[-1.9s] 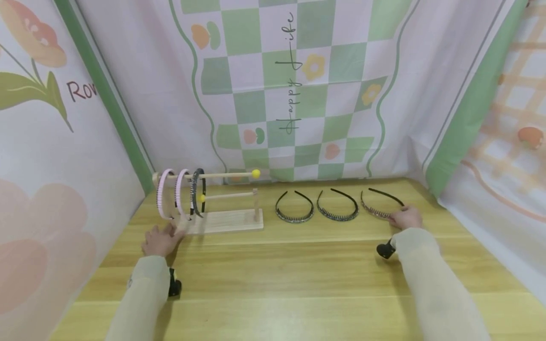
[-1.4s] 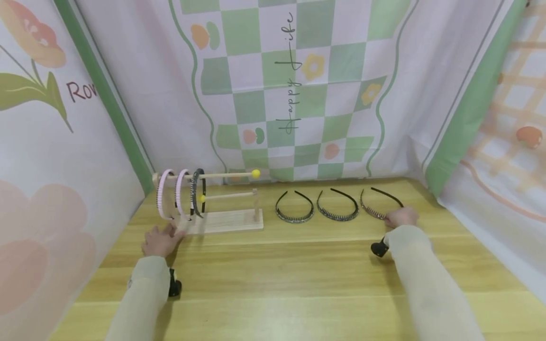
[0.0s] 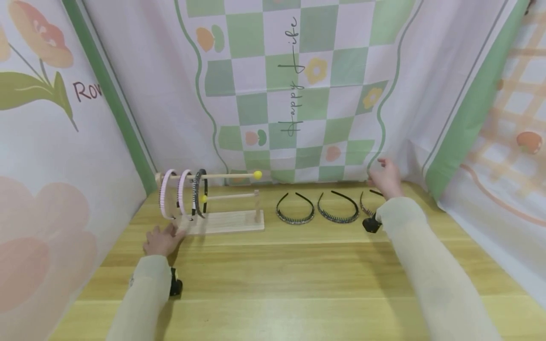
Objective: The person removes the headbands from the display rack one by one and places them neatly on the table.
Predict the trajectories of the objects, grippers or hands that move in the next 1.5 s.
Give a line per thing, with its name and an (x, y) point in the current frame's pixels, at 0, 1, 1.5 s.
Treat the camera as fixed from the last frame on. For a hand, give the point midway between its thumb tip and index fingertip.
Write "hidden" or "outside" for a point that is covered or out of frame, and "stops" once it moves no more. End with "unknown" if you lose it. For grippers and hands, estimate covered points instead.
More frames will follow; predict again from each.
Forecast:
right hand: (385, 165) (324, 127) (293, 123)

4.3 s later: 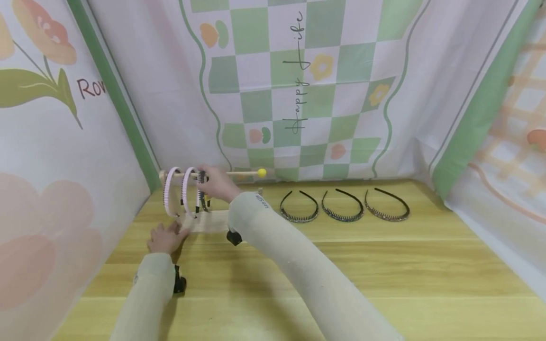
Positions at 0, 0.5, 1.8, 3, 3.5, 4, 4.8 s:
black toothed headband: (203, 191) (207, 187) (242, 161) (292, 168) (302, 179) (314, 193) (320, 218)
right hand: (209, 178) (214, 172) (258, 147) (313, 156) (324, 168) (336, 182) (344, 208)

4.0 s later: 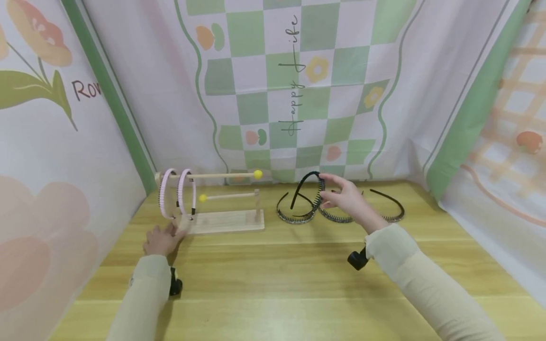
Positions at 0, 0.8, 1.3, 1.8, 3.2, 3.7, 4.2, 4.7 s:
black toothed headband: (310, 194) (315, 219) (321, 227) (319, 231) (307, 252) stops
right hand: (331, 183) (340, 209) (344, 223) (345, 237) (319, 269) (318, 258) (316, 228) (305, 197)

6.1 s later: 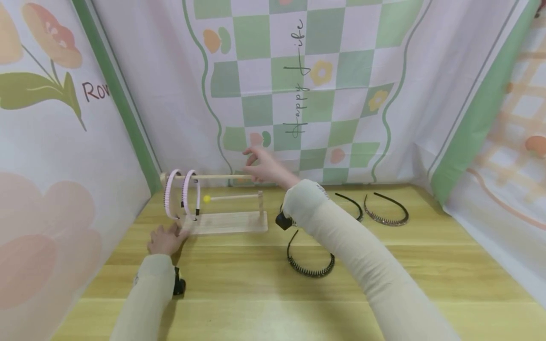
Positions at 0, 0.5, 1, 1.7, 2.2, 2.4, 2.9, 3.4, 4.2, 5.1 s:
pink toothed headband: (190, 195) (190, 195) (190, 195) (190, 194) (190, 196) (189, 196) (193, 193) (198, 187) (213, 173) (237, 167)
right hand: (254, 161) (235, 164) (219, 169) (199, 179) (193, 181) (193, 182) (197, 183) (205, 177) (226, 163) (255, 155)

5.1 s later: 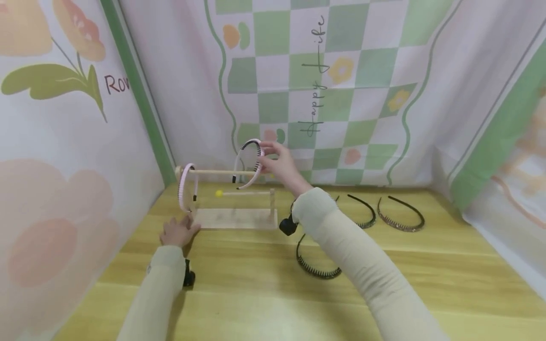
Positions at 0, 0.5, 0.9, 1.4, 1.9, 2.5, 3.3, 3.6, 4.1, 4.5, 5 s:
pink toothed headband: (250, 164) (274, 160) (296, 160) (322, 168) (349, 177) (368, 202) (381, 229) (382, 237) (376, 245) (374, 252) (375, 258)
right hand: (270, 153) (297, 149) (319, 150) (347, 158) (374, 169) (394, 193) (403, 223) (404, 236) (399, 254) (391, 267) (385, 276)

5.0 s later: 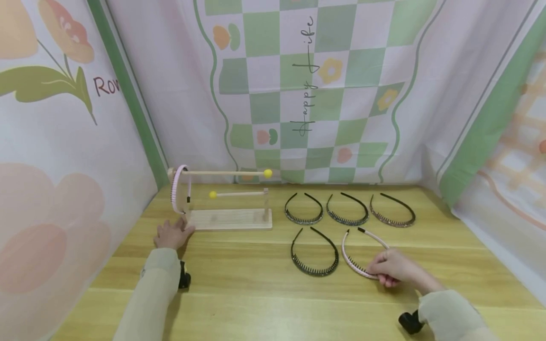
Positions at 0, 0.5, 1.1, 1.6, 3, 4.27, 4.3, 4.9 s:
right hand: (378, 272) (378, 272) (377, 240) (347, 197) (224, 156) (184, 180) stops

